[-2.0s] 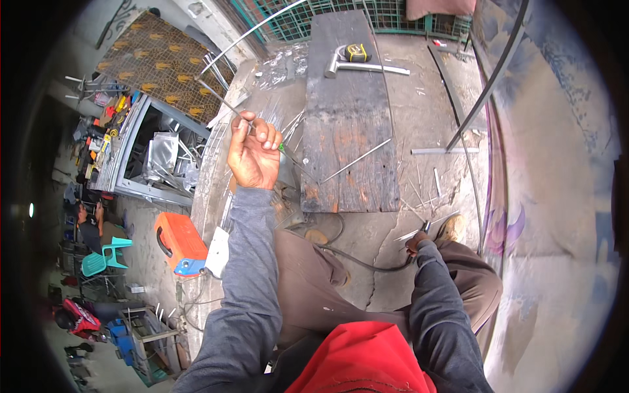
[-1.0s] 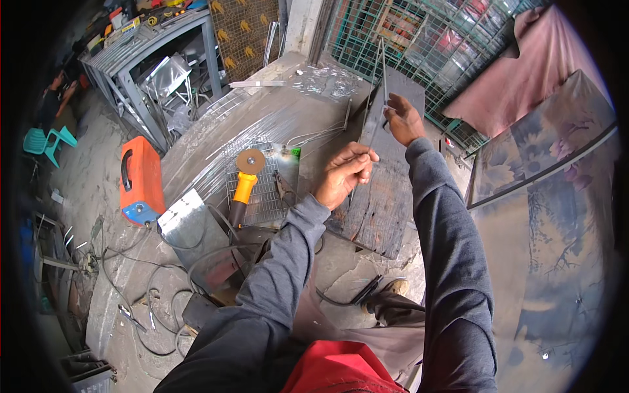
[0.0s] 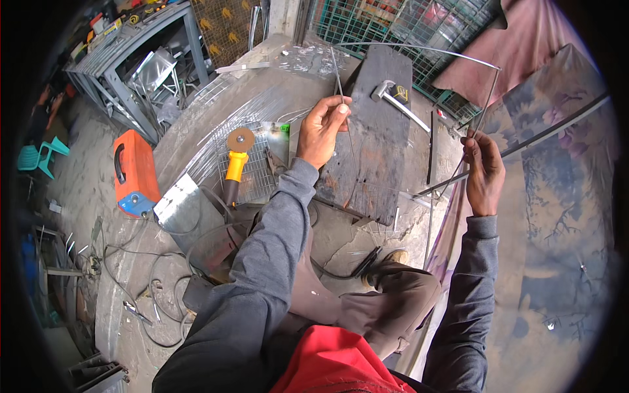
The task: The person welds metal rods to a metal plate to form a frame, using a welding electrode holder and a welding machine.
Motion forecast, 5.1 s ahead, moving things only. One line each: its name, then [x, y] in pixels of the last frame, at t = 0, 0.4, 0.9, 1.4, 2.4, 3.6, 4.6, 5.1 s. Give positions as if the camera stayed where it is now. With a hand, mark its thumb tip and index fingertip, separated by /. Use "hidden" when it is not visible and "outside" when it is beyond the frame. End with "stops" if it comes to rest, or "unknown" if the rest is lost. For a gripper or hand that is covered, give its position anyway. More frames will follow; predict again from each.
rectangular metal rod frame: [413, 138] [390, 146] [387, 139] [397, 138] [398, 140] [415, 141] [409, 144] [386, 168]
left hand: [342, 107]/[345, 101] [334, 107]/[334, 101] [330, 110]/[330, 104] [338, 111]/[337, 106] [344, 117]/[345, 113] [364, 126]/[362, 116] [361, 129]/[367, 120] [351, 143]/[350, 135]
right hand: [473, 141]/[470, 134] [465, 136]/[461, 126] [457, 141]/[456, 132] [459, 152]/[461, 148] [461, 140]/[463, 132] [472, 155]/[471, 147] [440, 175]/[440, 169] [427, 183]/[421, 183]

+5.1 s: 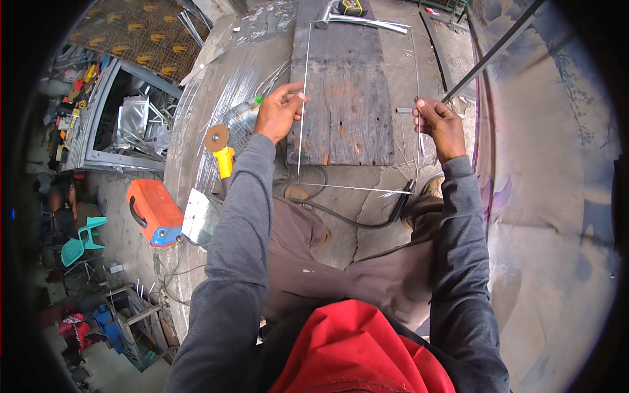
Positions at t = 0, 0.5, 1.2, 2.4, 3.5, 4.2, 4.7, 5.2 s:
rectangular metal rod frame: [360, 103] [361, 110] [371, 45] [345, 107] [341, 106] [340, 97] stops
left hand: [303, 96]/[303, 86] [297, 87]/[303, 83] [303, 70]/[300, 63] [299, 104]/[300, 90] [297, 99]/[291, 91] [292, 97]/[289, 95] [295, 87]/[292, 85] [312, 82]/[306, 80]
right hand: [421, 102]/[416, 104] [431, 101]/[420, 106] [431, 88]/[437, 84] [399, 124]/[399, 119] [399, 102]/[400, 99] [489, 110]/[483, 108] [509, 135]/[503, 130] [451, 165]/[453, 167]

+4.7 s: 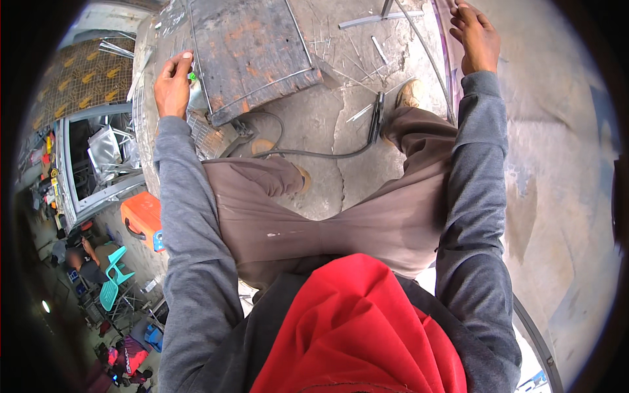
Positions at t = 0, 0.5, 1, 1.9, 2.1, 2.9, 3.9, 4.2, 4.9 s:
left hand: [189, 54]/[190, 53] [190, 44]/[190, 44] [222, 57]/[214, 83] [191, 53]/[199, 46] [162, 103]/[164, 92] [159, 218]/[162, 210] [200, 36]/[210, 18] [199, 34]/[208, 20] [213, 71]/[205, 21]
right hand: [465, 6]/[457, 3] [419, 65]/[423, 66] [409, 89]/[411, 89] [414, 61]/[422, 55] [394, 65]/[401, 58] [246, 39]/[257, 32] [452, 133]/[452, 128] [447, 127]/[450, 122] [441, 123]/[442, 118]

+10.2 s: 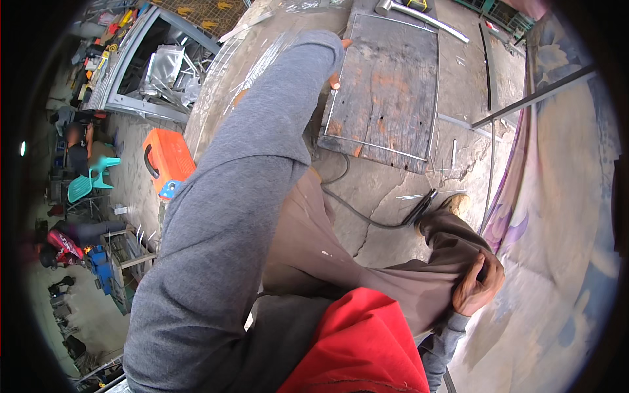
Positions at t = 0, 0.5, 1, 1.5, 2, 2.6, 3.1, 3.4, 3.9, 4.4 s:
rectangular metal rod frame: [386, 83] [386, 83] [386, 83] [381, 75] [381, 97] [383, 101] [375, 104] stops
black and yellow tape measure: [418, 3] [418, 3] [418, 3] [418, 3] [418, 3] [418, 3] [418, 3] [418, 3] outside [365, 6]
right hand: [483, 257]/[485, 253] [482, 256]/[482, 252] [482, 259]/[484, 256] [481, 260]/[483, 255] [481, 257]/[483, 252] [478, 258]/[480, 255] [480, 255]/[480, 250] [502, 160]/[502, 157] outside outside

